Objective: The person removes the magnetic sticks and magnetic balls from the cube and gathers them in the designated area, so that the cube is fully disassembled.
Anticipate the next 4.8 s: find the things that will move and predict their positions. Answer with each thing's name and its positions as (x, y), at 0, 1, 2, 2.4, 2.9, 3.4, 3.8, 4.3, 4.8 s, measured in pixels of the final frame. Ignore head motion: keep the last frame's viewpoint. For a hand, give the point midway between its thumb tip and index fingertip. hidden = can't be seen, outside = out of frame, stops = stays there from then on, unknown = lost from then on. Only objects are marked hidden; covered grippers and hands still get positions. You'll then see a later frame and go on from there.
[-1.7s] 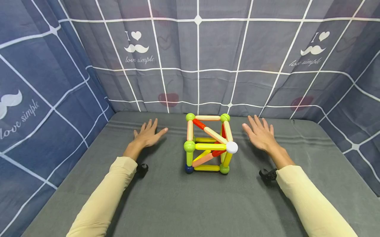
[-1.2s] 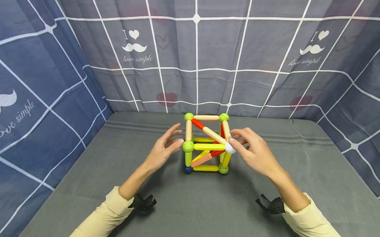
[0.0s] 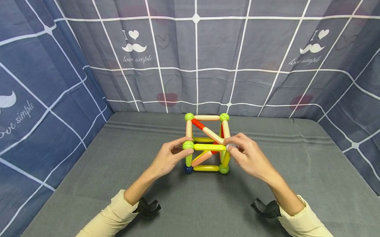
white magnetic ball: (230, 147) (238, 144) (247, 142) (247, 144) (246, 145) hidden hidden hidden hidden
long peach magnetic stick: (227, 129) (227, 129) (227, 129) (227, 129) (227, 129) (226, 131) (227, 131) (232, 136) (240, 149)
right hand: (226, 147) (233, 144) (245, 143) (245, 143) (246, 138) (224, 128) (226, 131) (229, 133) (236, 144)

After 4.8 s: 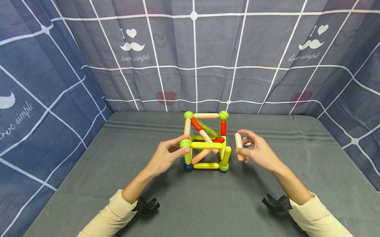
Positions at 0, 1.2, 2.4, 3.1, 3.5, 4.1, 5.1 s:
long peach magnetic stick: (239, 147) (251, 182) (250, 185) stops
long yellow magnetic stick: (227, 155) (227, 155) (227, 155) (229, 154) (231, 156) (240, 163) (259, 181)
right hand: (236, 142) (245, 177) (223, 159) (225, 157) (227, 159) (236, 157) (255, 174)

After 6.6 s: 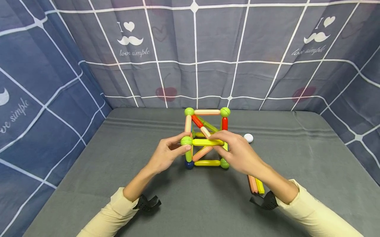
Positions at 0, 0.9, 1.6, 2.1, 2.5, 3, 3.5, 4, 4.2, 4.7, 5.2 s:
long yellow magnetic stick: (208, 142) (219, 149) (232, 155) (242, 164) (259, 167) (266, 176) (265, 179) stops
right hand: (209, 146) (216, 150) (225, 155) (234, 160) (252, 161) (258, 171) (258, 172) (259, 172) (259, 173) (265, 164) (231, 156)

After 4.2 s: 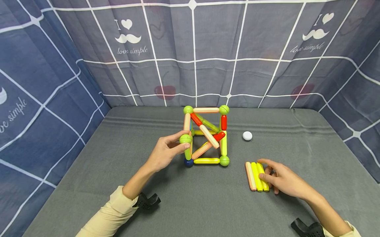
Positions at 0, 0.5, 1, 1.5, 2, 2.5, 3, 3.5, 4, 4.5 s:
long peach magnetic stick: (209, 136) (209, 136) (209, 136) (208, 136) (204, 137) (209, 143) (223, 154) (251, 166) (270, 173) (269, 177)
right hand: (258, 170) (264, 161) (230, 154) (210, 147) (201, 141) (209, 145) (221, 154) (248, 162) (267, 167) (266, 170)

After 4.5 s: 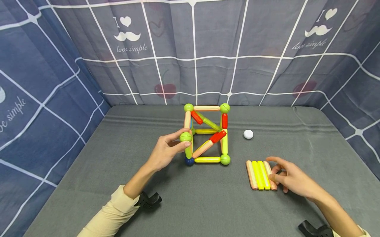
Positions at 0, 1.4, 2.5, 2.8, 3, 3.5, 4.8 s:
short red magnetic stick: (218, 136) (218, 137) (221, 139) (229, 141) (236, 142) (246, 147) (246, 149)
right hand: (267, 169) (219, 137) (220, 135) (230, 139) (237, 140) (246, 144) (241, 143)

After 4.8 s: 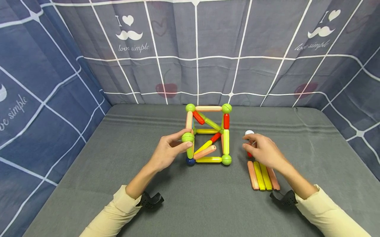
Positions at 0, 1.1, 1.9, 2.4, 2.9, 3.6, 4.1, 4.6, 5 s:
long peach magnetic stick: (205, 152) (207, 154) (233, 152) (247, 158) (269, 165) (278, 175) (277, 176) (278, 177) hidden
right hand: (243, 144) (212, 156) (236, 151) (248, 150) (267, 154) (274, 165) (275, 167) (254, 149) (213, 129)

